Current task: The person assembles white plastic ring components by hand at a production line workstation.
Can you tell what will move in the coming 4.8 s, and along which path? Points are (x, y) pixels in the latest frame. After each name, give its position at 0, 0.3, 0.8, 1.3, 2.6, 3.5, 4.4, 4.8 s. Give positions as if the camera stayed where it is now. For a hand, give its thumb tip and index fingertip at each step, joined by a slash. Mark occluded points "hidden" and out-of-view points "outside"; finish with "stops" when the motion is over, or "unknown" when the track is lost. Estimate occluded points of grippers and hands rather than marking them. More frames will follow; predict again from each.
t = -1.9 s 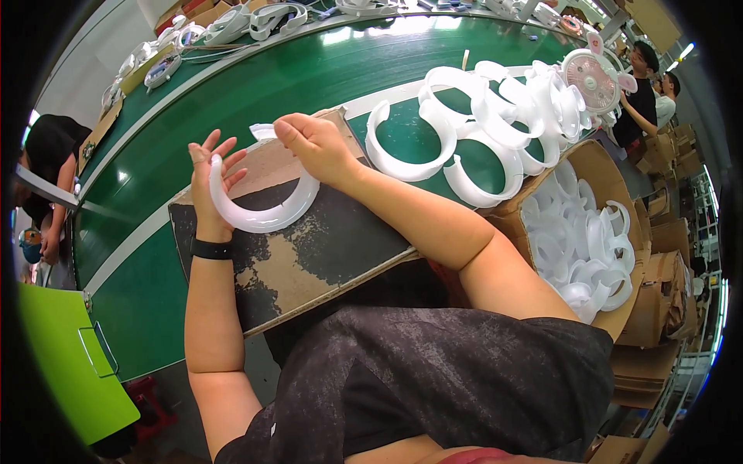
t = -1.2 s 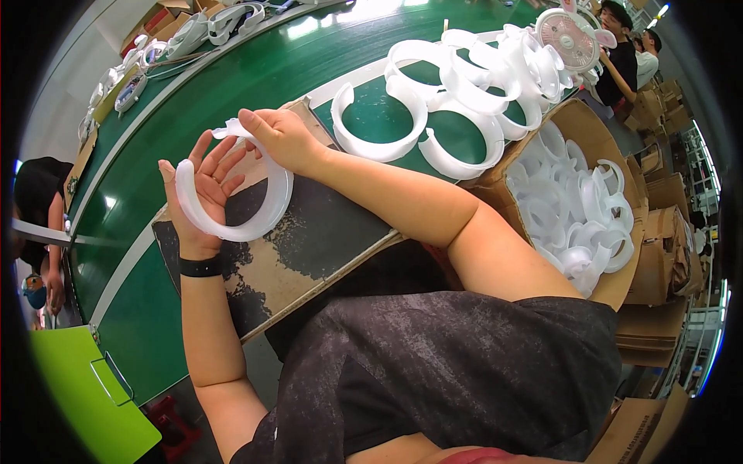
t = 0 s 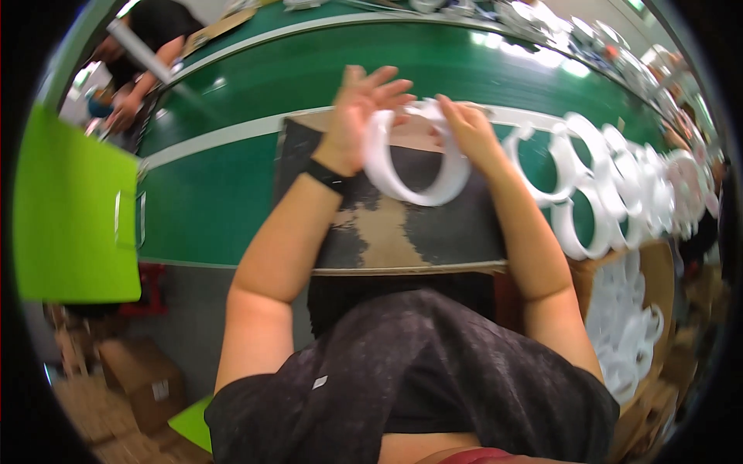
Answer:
white C-shaped plastic ring: (425, 197) (425, 200) (426, 202) (403, 189) (469, 179) (423, 180) (439, 129) (445, 115)
left hand: (350, 66)/(396, 73) (390, 87)/(400, 90) (417, 115)/(417, 116) (417, 117)/(420, 113) (446, 130)/(447, 128) (396, 96)/(392, 89) (422, 125)/(425, 92) (431, 134)/(448, 111)
right hand: (440, 102)/(430, 119) (439, 106)/(434, 119) (437, 117)/(440, 112) (377, 165)/(370, 133) (329, 200)/(341, 152) (435, 102)/(447, 74) (453, 113)/(466, 83) (452, 113)/(457, 86)

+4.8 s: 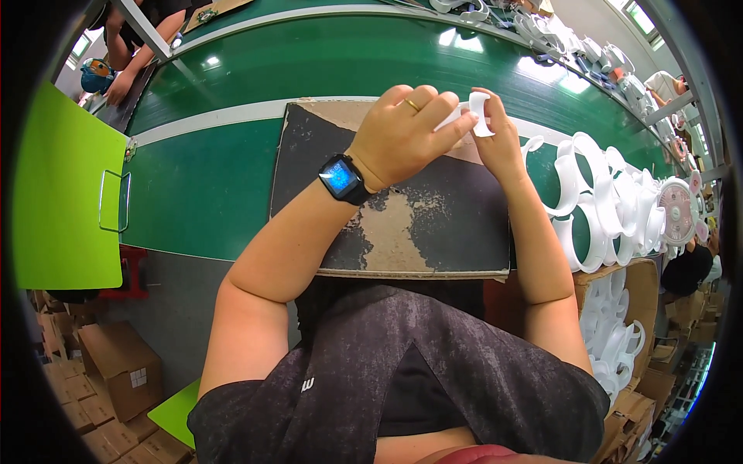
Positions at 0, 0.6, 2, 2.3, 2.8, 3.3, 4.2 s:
white C-shaped plastic ring: (464, 118) (468, 120) (439, 169) (443, 162) (455, 113) (445, 159) (453, 162)
left hand: (450, 137)/(474, 117) (448, 136)/(474, 117) (420, 89)/(417, 89) (414, 77)/(405, 61) (367, 50)/(377, 46) (371, 54)/(401, 59) (385, 55)/(412, 58)
right hand: (469, 117)/(476, 90) (467, 117)/(474, 92) (487, 113)/(467, 106) (484, 111)/(466, 97) (521, 97)/(490, 88) (465, 112)/(457, 108) (488, 103)/(457, 105)

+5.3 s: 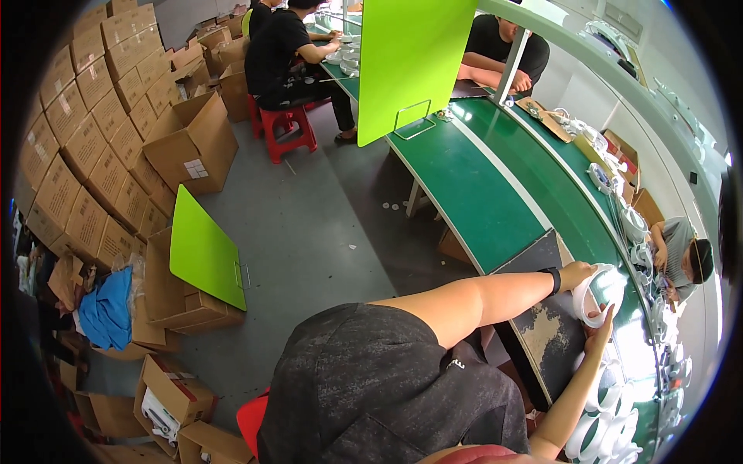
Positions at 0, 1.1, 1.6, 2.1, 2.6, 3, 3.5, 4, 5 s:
white C-shaped plastic ring: (583, 311) (588, 315) (609, 304) (608, 305) (605, 300) (601, 302) (599, 302) (596, 300) (593, 300)
left hand: (596, 266)/(595, 279) (602, 257)/(606, 278) (606, 296)/(603, 299) (605, 299)/(606, 298) (605, 285)/(605, 290) (598, 299)/(597, 303) (596, 299)/(593, 303) unknown
right hand: (614, 305)/(601, 305) (622, 312)/(609, 302) (626, 318)/(605, 303) (627, 317)/(607, 302) (624, 315)/(609, 301) (627, 316)/(610, 302) (626, 316)/(612, 303) (626, 316)/(613, 303) (619, 311)/(607, 303)

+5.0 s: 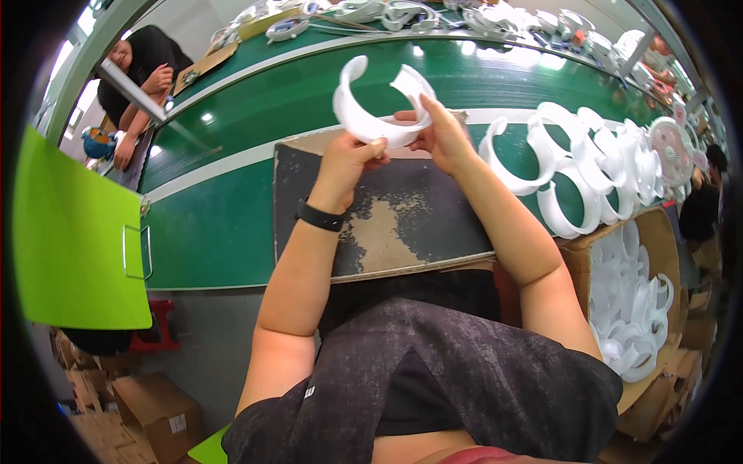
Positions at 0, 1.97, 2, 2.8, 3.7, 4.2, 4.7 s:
white C-shaped plastic ring: (385, 131) (367, 141) (367, 137) (382, 144) (389, 116) (387, 131) (393, 139)
left hand: (384, 139)/(383, 141) (380, 143)/(376, 131) (373, 138)/(371, 128) (357, 119)/(343, 110) (362, 136)/(335, 102) (357, 128)/(340, 104) (363, 118)/(363, 114)
right hand: (426, 95)/(408, 103) (411, 102)/(403, 100) (412, 102)/(406, 99) (417, 99)/(407, 99) (409, 120)/(414, 85) (415, 104)/(413, 91) (441, 89)/(421, 94)

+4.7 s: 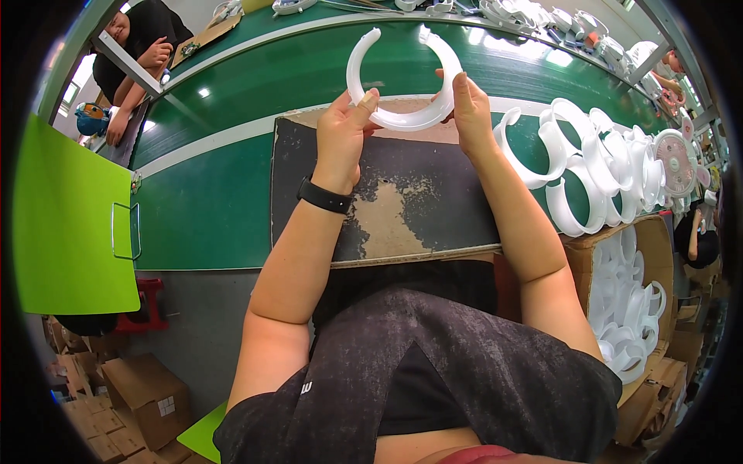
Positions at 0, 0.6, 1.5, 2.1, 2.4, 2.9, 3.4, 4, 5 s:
white C-shaped plastic ring: (405, 119) (405, 98) (425, 51) (423, 69) (395, 62) (398, 80) (406, 72) stops
left hand: (376, 94)/(375, 90) (324, 82)/(354, 77) (372, 106)/(354, 57) (367, 148)/(357, 56) (367, 105)/(364, 78) (371, 101)/(374, 92) (374, 100)/(379, 95) (375, 101)/(380, 96) (368, 100)/(372, 93)
right hand: (461, 72)/(436, 75) (483, 69)/(436, 59) (487, 66)/(433, 67) (499, 134)/(468, 59) (447, 90)/(447, 61) (439, 94)/(435, 85) (446, 88)/(443, 85) stops

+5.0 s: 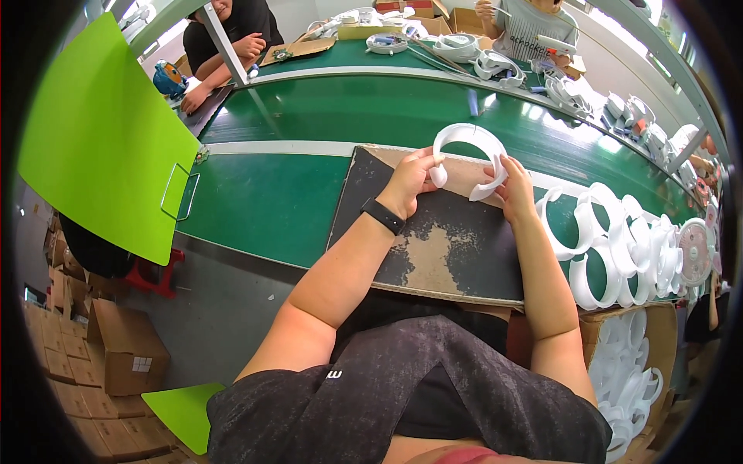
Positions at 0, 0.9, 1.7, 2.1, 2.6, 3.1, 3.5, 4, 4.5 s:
white C-shaped plastic ring: (470, 135) (463, 135) (457, 155) (462, 154) (459, 152) (461, 152) (463, 163) (468, 177) (487, 156)
small blue cylindrical battery: hidden (494, 108) (494, 108) (498, 109) (527, 105) hidden hidden hidden hidden
left hand: (440, 154)/(443, 148) (424, 149)/(425, 142) (429, 154)/(421, 138) (439, 156)/(434, 142) (443, 158)/(439, 146) (445, 157)/(443, 147) (439, 153)/(437, 142) (442, 152)/(440, 142) (438, 148)/(430, 142)
right hand: (504, 155)/(497, 153) (490, 157)/(482, 157) (472, 148)/(473, 142) (503, 120)/(508, 115) (527, 103)/(533, 109) (510, 109)/(518, 105) (470, 179)/(467, 153) (476, 187)/(480, 183) (502, 166)/(495, 164)

